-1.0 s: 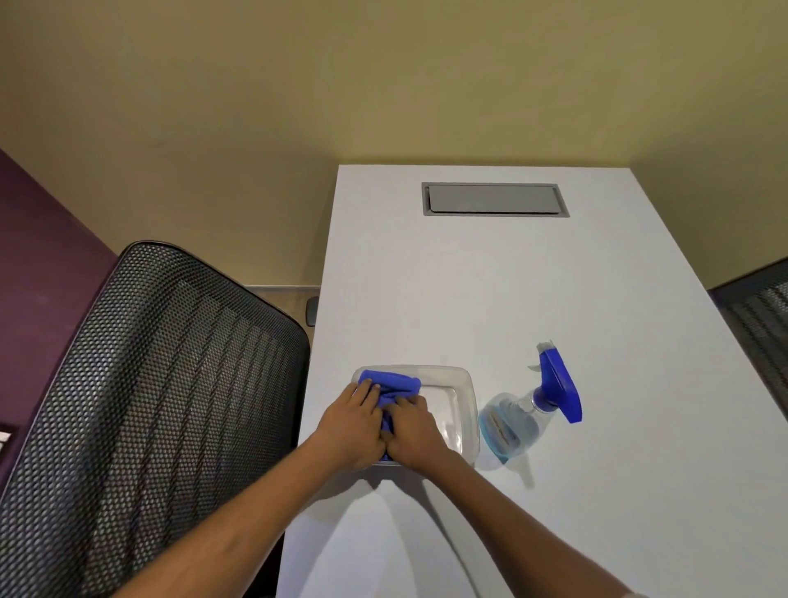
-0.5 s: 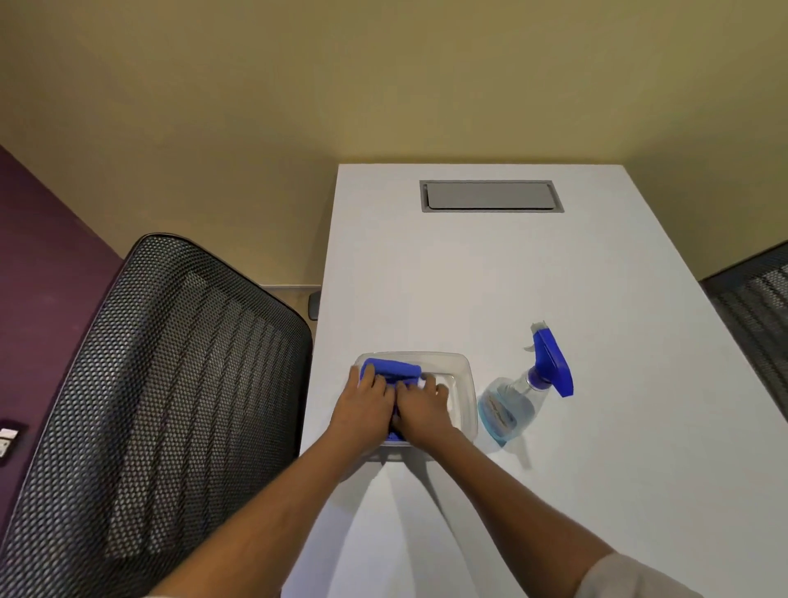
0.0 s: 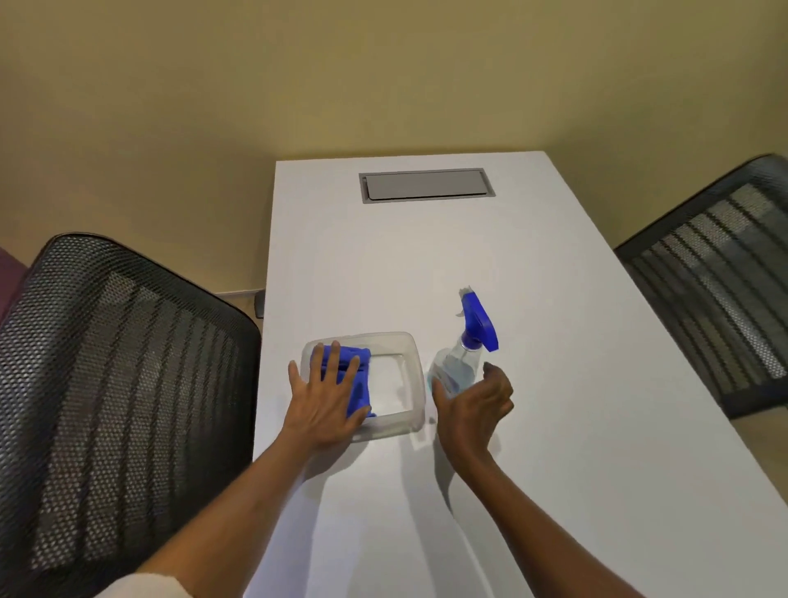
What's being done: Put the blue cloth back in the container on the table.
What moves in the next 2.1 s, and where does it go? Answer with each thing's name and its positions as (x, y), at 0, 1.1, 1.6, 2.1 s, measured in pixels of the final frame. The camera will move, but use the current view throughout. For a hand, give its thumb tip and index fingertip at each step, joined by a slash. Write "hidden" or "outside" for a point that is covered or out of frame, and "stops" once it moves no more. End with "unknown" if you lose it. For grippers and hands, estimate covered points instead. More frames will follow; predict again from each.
clear spray bottle with blue trigger: (465, 354) (443, 328) (416, 349) (415, 355)
right hand: (430, 381)/(482, 365) (416, 330)/(454, 320) (391, 354)/(421, 341) (390, 374)/(428, 363)

